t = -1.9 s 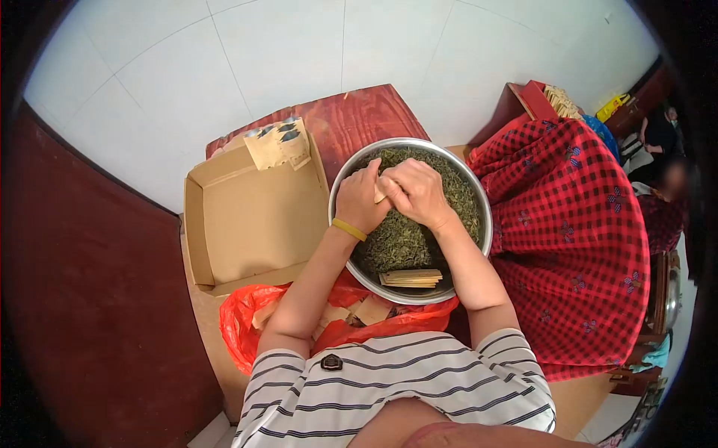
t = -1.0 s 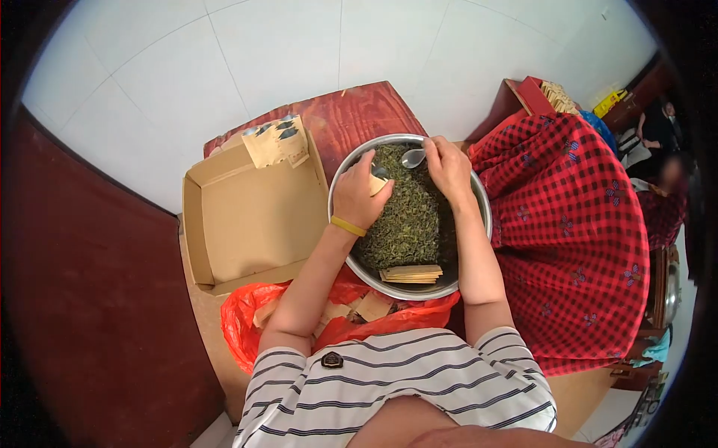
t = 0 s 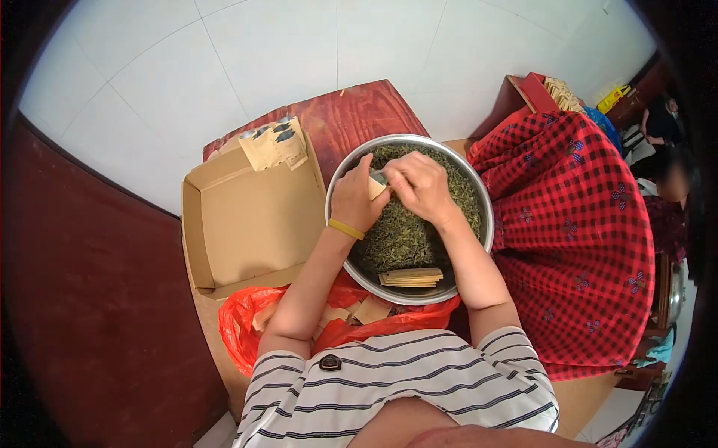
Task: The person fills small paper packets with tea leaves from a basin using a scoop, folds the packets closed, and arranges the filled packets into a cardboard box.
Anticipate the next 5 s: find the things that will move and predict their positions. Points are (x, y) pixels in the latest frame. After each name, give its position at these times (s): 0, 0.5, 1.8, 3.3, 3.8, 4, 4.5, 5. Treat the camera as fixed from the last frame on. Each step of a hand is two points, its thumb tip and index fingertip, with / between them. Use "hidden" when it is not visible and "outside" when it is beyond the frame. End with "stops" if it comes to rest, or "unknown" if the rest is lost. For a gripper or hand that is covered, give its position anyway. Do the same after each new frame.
small metal scoop: (381, 177) (393, 168) (407, 160) stops
kraft paper packet: (377, 187) (375, 188) (383, 183) (381, 200) (381, 200) (380, 200) (381, 187) (285, 162)
left hand: (389, 189)/(370, 154) (387, 188)/(369, 154) (389, 191)/(385, 157) (397, 221)/(390, 218) (392, 210)/(391, 218) (390, 196)/(392, 207) (386, 188)/(383, 183) (282, 157)/(283, 150)
right hand: (389, 172)/(392, 169) (414, 153)/(413, 154) (407, 169)/(407, 164) (383, 213)/(378, 203) (382, 205)/(382, 207) (387, 193)/(387, 196) (396, 187)/(404, 184) (407, 160)/(405, 149)

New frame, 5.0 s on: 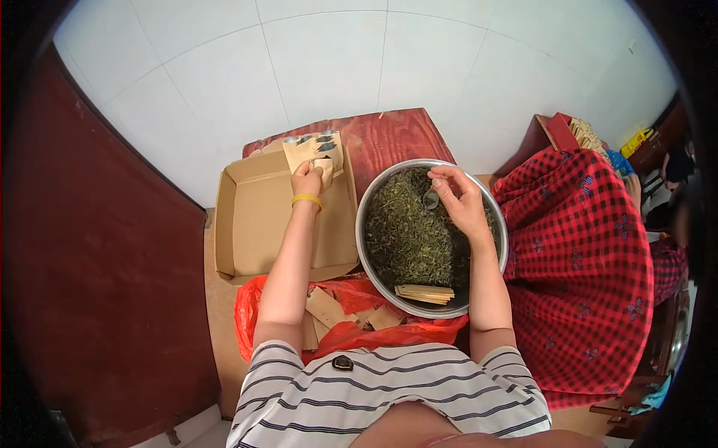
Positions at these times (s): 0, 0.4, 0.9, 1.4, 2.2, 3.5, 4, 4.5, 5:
small metal scoop: (431, 197) (432, 198) (433, 197) (432, 197) (433, 197) hidden (419, 177) stops
kraft paper packet: (323, 170) (323, 170) (331, 160) (334, 161) stops
left hand: (321, 166)/(322, 159) (322, 180)/(315, 173) (328, 168)/(321, 176) (331, 163)/(322, 169) (326, 169)/(325, 185) (410, 196)/(410, 197) (400, 194)/(401, 194) (402, 195)/(405, 200) (417, 208)/(413, 197)
right hand: (435, 181)/(434, 172) (434, 183)/(431, 174) (437, 186)/(434, 180) (438, 183)/(437, 179) (438, 183)/(436, 178) (428, 200)/(432, 199) (426, 187)/(424, 197) (428, 188)/(418, 197) (415, 213)/(410, 215)

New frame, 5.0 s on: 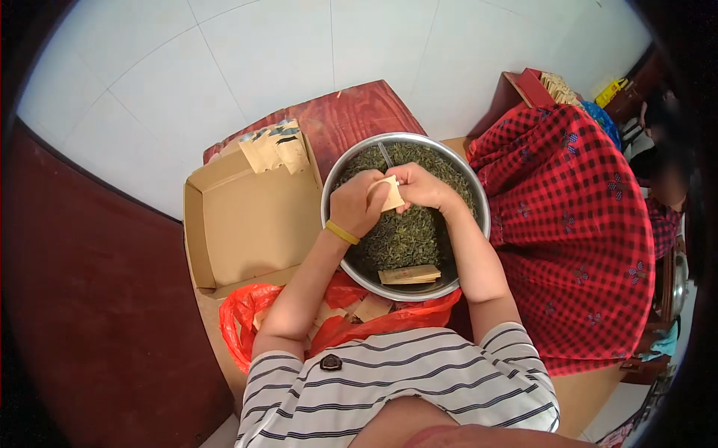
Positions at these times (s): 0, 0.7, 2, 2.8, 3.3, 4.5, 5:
small metal scoop: (385, 155) (385, 155) (394, 171) (392, 159) (404, 172) (397, 173) (372, 173)
kraft paper packet: (387, 194) (390, 191) (367, 175) (370, 176) (371, 175) (372, 177) (367, 181)
left hand: (387, 189)/(381, 177) (396, 205)/(390, 176) (382, 185)/(363, 162) stops
right hand: (387, 193)/(382, 196) (393, 192)/(388, 191) (398, 162)/(400, 164) (402, 156)/(402, 151) (405, 154)/(411, 158) (402, 154)/(405, 162) (381, 169)/(382, 166)

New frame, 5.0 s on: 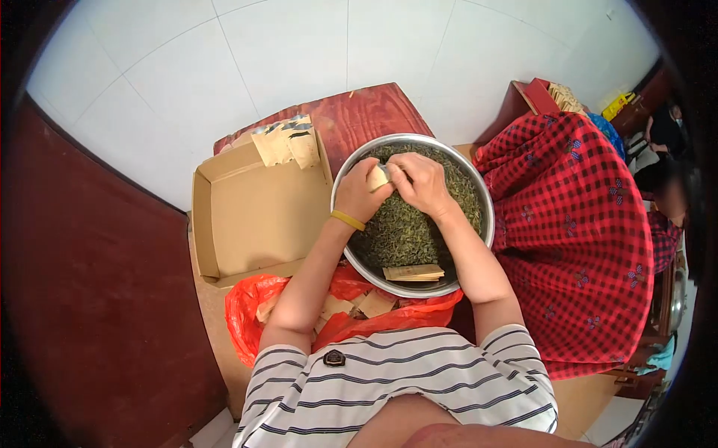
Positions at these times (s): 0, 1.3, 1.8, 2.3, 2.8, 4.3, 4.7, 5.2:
small metal scoop: (384, 169) (437, 164) (437, 164) (437, 164) (437, 164) (437, 164) (437, 164) (414, 177)
kraft paper packet: (377, 178) (384, 188) (390, 189) (396, 182) (389, 183) (265, 145) stops
left hand: (393, 188)/(375, 160) (394, 188)/(379, 148) (395, 199)/(406, 192) (389, 194)/(393, 174) (392, 193)/(388, 170) (274, 151)/(274, 148) (280, 127)/(281, 117) (475, 392)/(491, 398)
right hand: (391, 166)/(393, 163) (390, 188)/(388, 185) (404, 178)/(400, 172) (412, 190)/(403, 173) (406, 192)/(397, 176) (407, 160)/(409, 133) (418, 158)/(415, 147) (432, 167)/(427, 161)

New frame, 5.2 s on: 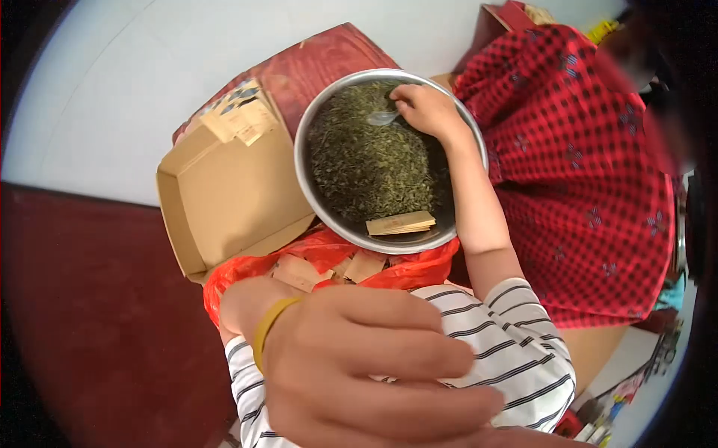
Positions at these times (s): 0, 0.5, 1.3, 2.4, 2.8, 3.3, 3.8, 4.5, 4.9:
small metal scoop: (383, 118) (383, 118) (391, 115) hidden hidden (384, 117) (381, 111) (382, 88) (385, 94)
kraft paper packet: hidden (413, 217) (362, 131) (361, 118) (356, 116) (349, 117) (341, 113) stops
left hand: (456, 423)/(476, 431) (402, 223)/(396, 222) (346, 133)/(352, 133) (369, 139)/(346, 100) (359, 136)/(338, 102) (353, 132)/(333, 102) (352, 130)/(325, 102) stops
right hand: (401, 103)/(395, 97) (403, 113)/(397, 108) (379, 101)/(370, 95) (361, 108)/(373, 107) (357, 114)/(369, 114) (405, 100)/(412, 93) (411, 114)/(416, 109) (401, 84)/(403, 77) (379, 94)/(382, 92)

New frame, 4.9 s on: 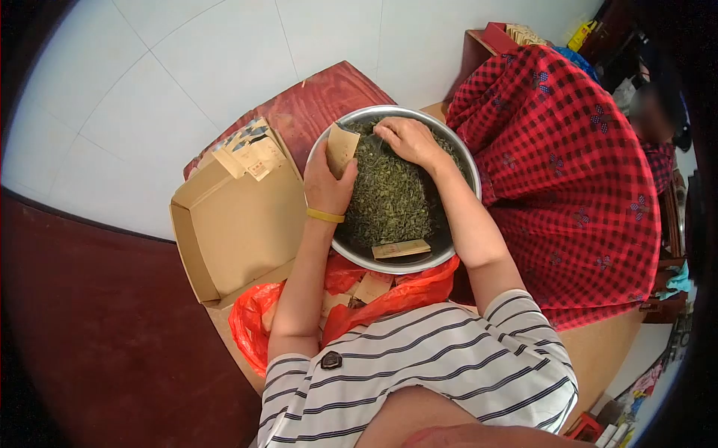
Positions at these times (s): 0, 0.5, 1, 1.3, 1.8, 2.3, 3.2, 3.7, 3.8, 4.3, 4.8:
small metal scoop: (383, 129) (387, 135) (390, 123) (387, 125) (387, 129) (387, 132) (359, 137) (374, 151) (380, 143) (362, 134) (373, 150)
kraft paper packet: (341, 149) (347, 150) (355, 153) (358, 154) (353, 156) stops
left hand: (352, 161)/(326, 140) (355, 165)/(331, 139) (360, 170)/(340, 143) (362, 170)/(345, 144) (362, 169)/(345, 140) (359, 167)/(340, 141) stops
right hand: (377, 129)/(380, 127) (393, 107)/(389, 126) (404, 94)/(395, 114) (399, 98)/(391, 116) (364, 141)/(366, 139) (393, 111)/(399, 116) (368, 130)/(369, 129) (375, 131)/(378, 139) (386, 115)/(390, 129) (376, 121)/(377, 119) (372, 132)/(375, 143)

